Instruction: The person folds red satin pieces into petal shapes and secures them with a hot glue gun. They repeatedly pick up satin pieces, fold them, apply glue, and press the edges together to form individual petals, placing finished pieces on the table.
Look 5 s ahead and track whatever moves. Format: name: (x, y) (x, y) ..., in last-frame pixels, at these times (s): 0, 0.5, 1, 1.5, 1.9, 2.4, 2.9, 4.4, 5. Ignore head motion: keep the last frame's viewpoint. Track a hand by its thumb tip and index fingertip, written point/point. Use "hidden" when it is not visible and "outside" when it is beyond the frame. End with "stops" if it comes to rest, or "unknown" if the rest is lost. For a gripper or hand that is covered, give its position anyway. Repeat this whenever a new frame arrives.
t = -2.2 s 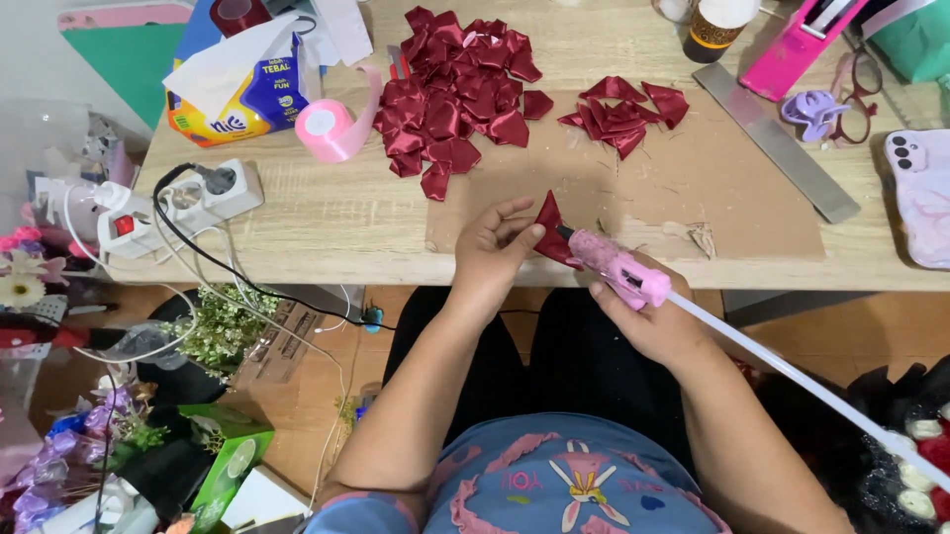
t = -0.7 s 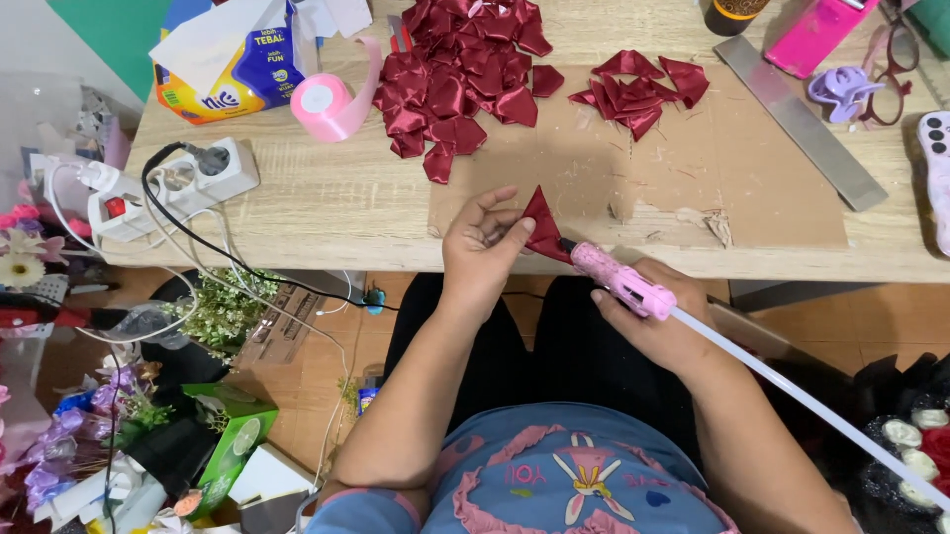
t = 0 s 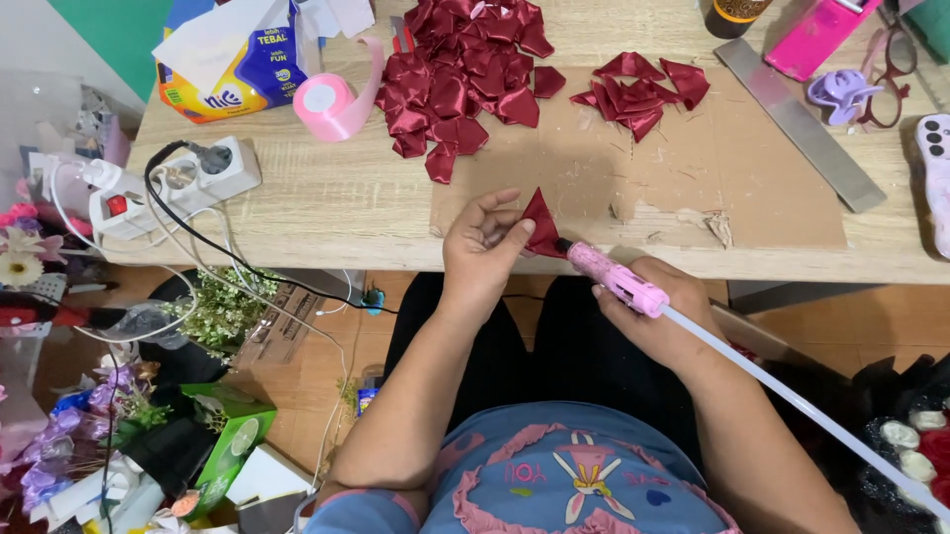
pink hot glue gun: (616, 279) (663, 207) (637, 201) stops
red satin piece: (540, 228) (532, 232) (555, 254) (592, 294) (596, 297) (584, 302) (586, 305) (594, 281) (569, 265)
left hand: (525, 223)/(511, 193) (516, 222)/(501, 193) (546, 244)/(533, 209) (586, 280)/(589, 238) (591, 278)/(598, 272) (586, 271)/(600, 275) (588, 275)/(602, 280) (581, 270)/(590, 274) (552, 247)/(559, 247)
right hand: (595, 291)/(620, 294) (641, 248)/(666, 231) (655, 216)/(672, 202) (611, 273)/(614, 252) (619, 266)/(614, 259) (623, 279)/(616, 283) (628, 276)/(612, 288) (616, 280)/(621, 286) (616, 284)/(646, 260)

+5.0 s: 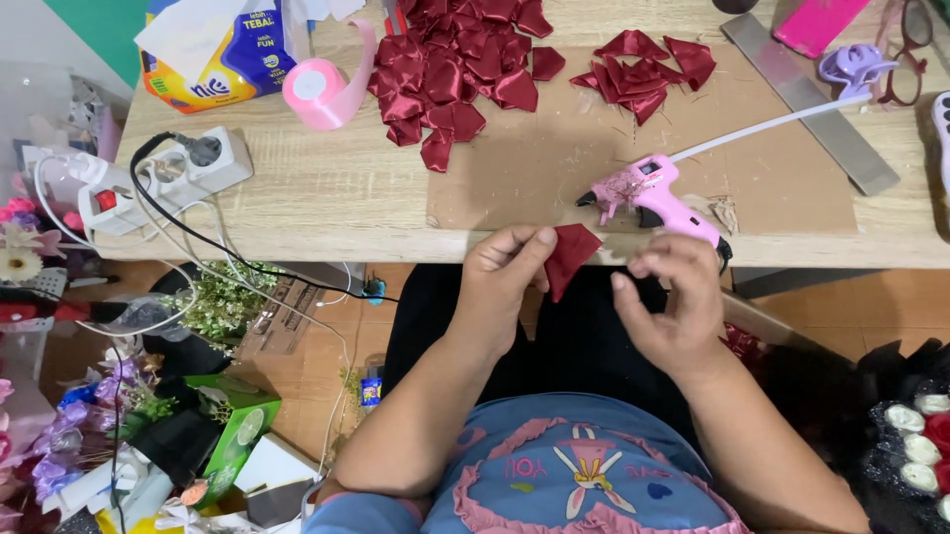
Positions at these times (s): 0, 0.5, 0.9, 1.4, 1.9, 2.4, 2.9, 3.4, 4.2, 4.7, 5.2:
red satin piece: (568, 254) (584, 256) (586, 249) (592, 255) (597, 277) (593, 273) (599, 273) (600, 282) (604, 268) (480, 103) hidden
left hand: (551, 235)/(559, 235) (565, 241)/(572, 236) (588, 264)/(574, 229) (596, 270)/(577, 231) (593, 266)/(589, 249) (578, 261)/(578, 249) (583, 272)/(582, 258) (586, 275)/(587, 266) (592, 274)/(589, 251) (461, 114)/(450, 95) (435, 25)/(430, 9)
right hand: (618, 272)/(648, 248) (588, 276)/(590, 291) (615, 276)/(619, 269) (616, 272)/(639, 249) (609, 291)/(644, 257) (609, 278)/(606, 267) (603, 289)/(607, 264) (610, 280)/(614, 281) (633, 271)/(670, 213) (726, 98)/(736, 74) (702, 79)/(703, 75)

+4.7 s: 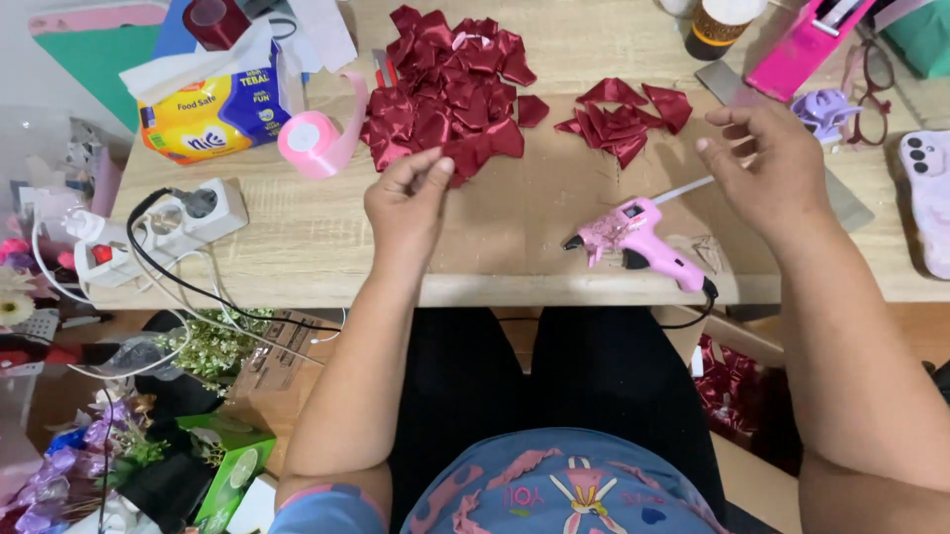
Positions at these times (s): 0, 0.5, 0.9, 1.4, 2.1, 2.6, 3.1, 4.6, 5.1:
pink hot glue gun: (628, 230) (628, 230) (628, 230) (628, 230) (632, 225) (661, 241) (626, 310) (602, 332) (606, 347)
red satin piece: (668, 105) (667, 98) (710, 47) (580, 269) (510, 268) (518, 272) (534, 283) (535, 292) (523, 286)
left hand: (449, 165)/(439, 147) (423, 80)/(418, 65) (423, 112)/(409, 80) (579, 239)/(589, 229) (492, 259)/(501, 251) (499, 265)/(505, 252) (519, 278)/(525, 259) (524, 289)/(535, 279) (508, 281)/(516, 266)
right hand: (702, 144)/(710, 122) (680, 123)/(681, 118) (744, 76)/(737, 58) (620, 249)/(607, 240) (640, 262)/(659, 239) (640, 288)/(653, 275) (585, 332)/(596, 303) (581, 339)/(594, 344) (597, 347)/(608, 351)

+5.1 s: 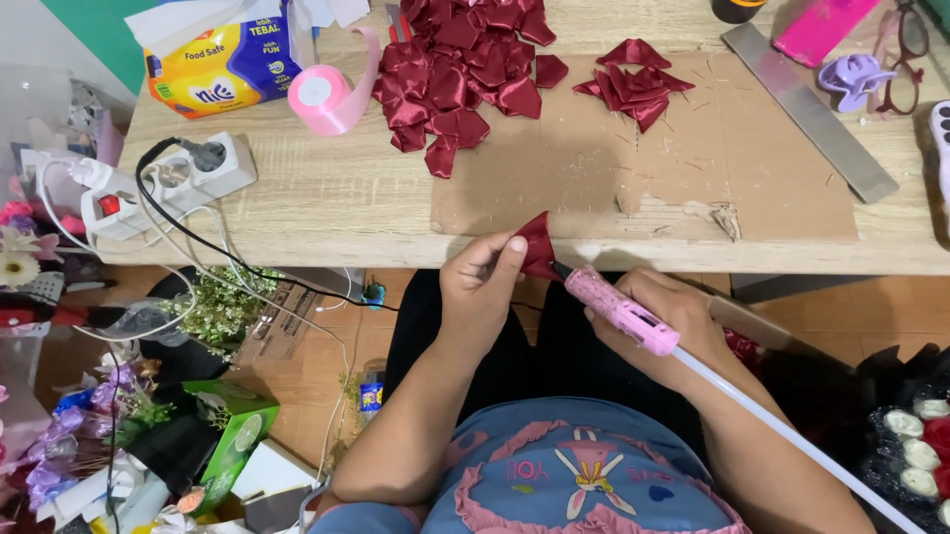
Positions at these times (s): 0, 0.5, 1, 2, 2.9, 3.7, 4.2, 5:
pink hot glue gun: (619, 310) (614, 309) (614, 310) (665, 182) stops
red satin piece: (536, 248) (538, 250) (531, 250) (538, 252) (571, 295) (568, 297) (561, 298) (543, 273)
left hand: (520, 244)/(529, 229) (527, 244)/(534, 228) (516, 245)/(525, 230) (520, 242)/(530, 231) (562, 272)/(571, 274) (567, 275)/(573, 275) (569, 283)/(572, 289) (535, 250)/(544, 247)
right hand: (609, 311)/(619, 316) (594, 318)/(614, 324) (593, 318)/(616, 323) (648, 199)/(695, 199) (593, 267)/(594, 264) (595, 292)/(591, 277) (580, 289)/(579, 278) (570, 299)/(561, 297)

